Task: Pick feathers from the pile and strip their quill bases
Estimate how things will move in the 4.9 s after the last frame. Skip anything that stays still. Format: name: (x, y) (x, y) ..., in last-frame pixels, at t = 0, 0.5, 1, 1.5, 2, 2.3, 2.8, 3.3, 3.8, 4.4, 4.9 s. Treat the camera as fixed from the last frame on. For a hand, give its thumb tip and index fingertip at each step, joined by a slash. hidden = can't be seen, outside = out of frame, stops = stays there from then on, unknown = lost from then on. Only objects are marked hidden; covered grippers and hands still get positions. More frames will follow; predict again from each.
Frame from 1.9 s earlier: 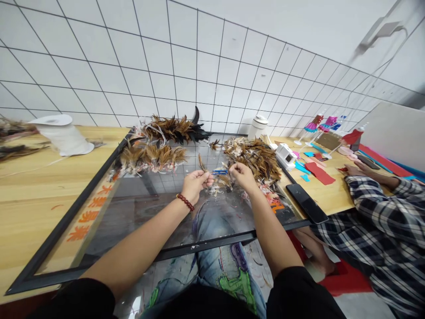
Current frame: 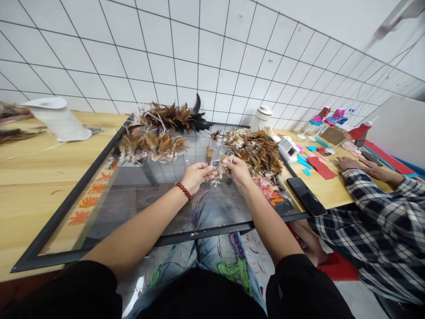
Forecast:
small bunch of brown feathers: (209, 155) (197, 152) (196, 151) (200, 151) (199, 151) (200, 151) (207, 155) (215, 161) (209, 156) (204, 157) (203, 156)
left hand: (215, 167)/(210, 168) (205, 160)/(201, 162) (204, 160)/(201, 162) (207, 160)/(203, 163) (206, 161)/(205, 164) (207, 162)/(205, 164) (213, 166)/(209, 167) (217, 170)/(215, 173) (215, 167)/(214, 168) (215, 167)/(215, 168) (213, 164)/(212, 166)
right hand: (222, 161)/(224, 162) (236, 161)/(236, 151) (222, 166)/(219, 163) (223, 162)/(222, 163) (222, 167)/(218, 164) (220, 166)/(219, 167) (218, 166)/(215, 167) (222, 161)/(218, 160) (217, 163)/(216, 161) (216, 163)/(216, 164) (213, 168)/(212, 167)

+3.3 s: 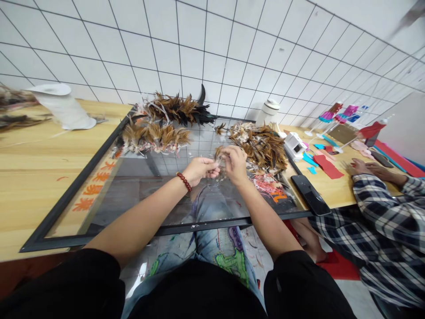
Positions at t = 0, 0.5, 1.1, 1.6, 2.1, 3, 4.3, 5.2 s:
small bunch of brown feathers: (218, 154) (212, 149) (207, 150) (207, 149) (195, 142) (210, 144) (211, 148) (214, 153)
left hand: (220, 164)/(218, 167) (219, 161)/(217, 162) (218, 161)/(218, 162) (216, 158)/(215, 159) (206, 149)/(206, 151) (217, 156)/(213, 157) (217, 160)/(214, 161) (220, 166)/(219, 167)
right hand: (225, 155)/(222, 154) (220, 156)/(220, 155) (219, 156)/(219, 158) (216, 161)/(216, 161) (228, 154)/(225, 153) (216, 160)/(216, 162) (228, 152)/(229, 155) (216, 160)/(217, 162)

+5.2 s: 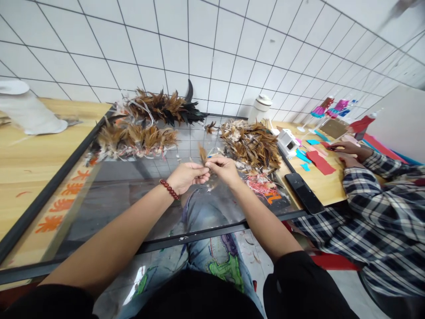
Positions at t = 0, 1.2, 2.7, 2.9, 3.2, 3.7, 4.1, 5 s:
small bunch of brown feathers: (203, 155) (186, 141) (192, 140) (193, 144) (201, 149) (210, 155) (208, 155) (213, 156)
left hand: (210, 169)/(209, 171) (196, 152)/(194, 156) (201, 151)/(199, 154) (203, 154)/(201, 158) (210, 159)/(209, 164) (212, 164)/(211, 171) (211, 163)/(210, 170) (212, 166)/(213, 170)
right hand: (205, 163)/(206, 165) (226, 163)/(221, 164) (214, 160)/(216, 164) (216, 154)/(218, 160) (211, 159)/(210, 159) stops

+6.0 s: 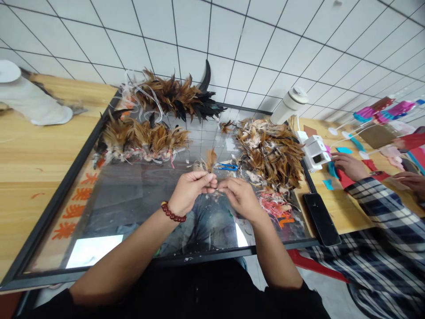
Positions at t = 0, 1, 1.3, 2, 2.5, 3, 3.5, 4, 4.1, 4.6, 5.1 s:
small bunch of brown feathers: (211, 161) (180, 145) (202, 154) (181, 143) (176, 143) (177, 142) (176, 141) (195, 151) (194, 151) (180, 146) (194, 152)
left hand: (217, 176)/(216, 179) (193, 157)/(192, 159) (207, 167)/(206, 169) (192, 157)/(191, 160) (185, 154)/(186, 157) (184, 154)/(185, 157) (182, 153)/(184, 155) (198, 161)/(197, 164) (199, 162)/(197, 165) (188, 157)/(188, 160) (196, 160)/(195, 164)
right hand: (222, 191)/(215, 191) (220, 179)/(218, 174) (221, 177)/(216, 177) (231, 173)/(229, 170) (205, 172)/(204, 172) (199, 175)/(199, 176) (194, 176)/(195, 177) (204, 172)/(200, 173) (203, 171)/(201, 169) (195, 189)/(194, 184) (209, 176)/(206, 178)

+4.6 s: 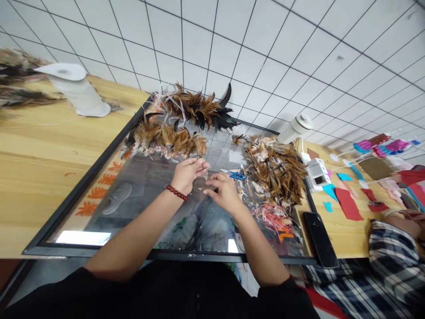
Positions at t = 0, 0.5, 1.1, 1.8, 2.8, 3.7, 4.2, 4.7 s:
small bunch of brown feathers: (200, 149) (211, 156) (214, 159) (221, 167) (230, 170) (214, 158) (221, 170) (214, 162)
left hand: (205, 160)/(205, 162) (212, 164)/(210, 167) (216, 169)/(214, 171) (222, 176)/(219, 178) (228, 184)/(227, 188) (220, 171)/(220, 174) (229, 181)/(227, 185) (222, 173)/(222, 174)
right hand: (205, 190)/(205, 185) (220, 179)/(217, 181) (217, 177)/(218, 166) (220, 179)/(218, 179) (222, 176)/(225, 183) (235, 185)/(236, 186) (230, 179)/(232, 181) (236, 178)/(236, 178)

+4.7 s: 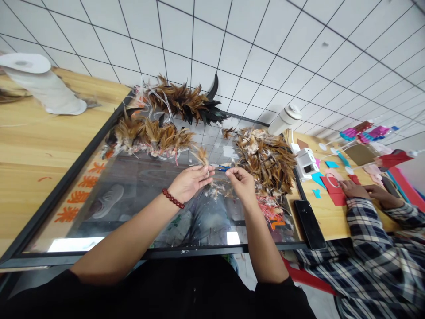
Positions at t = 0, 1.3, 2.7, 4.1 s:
left hand: (211, 168)/(211, 168) (216, 174)/(216, 175) (213, 172)/(214, 172) (209, 168)/(210, 169)
right hand: (226, 172)/(226, 172) (226, 171)/(225, 175) (230, 174)/(230, 175) (235, 186)/(237, 191)

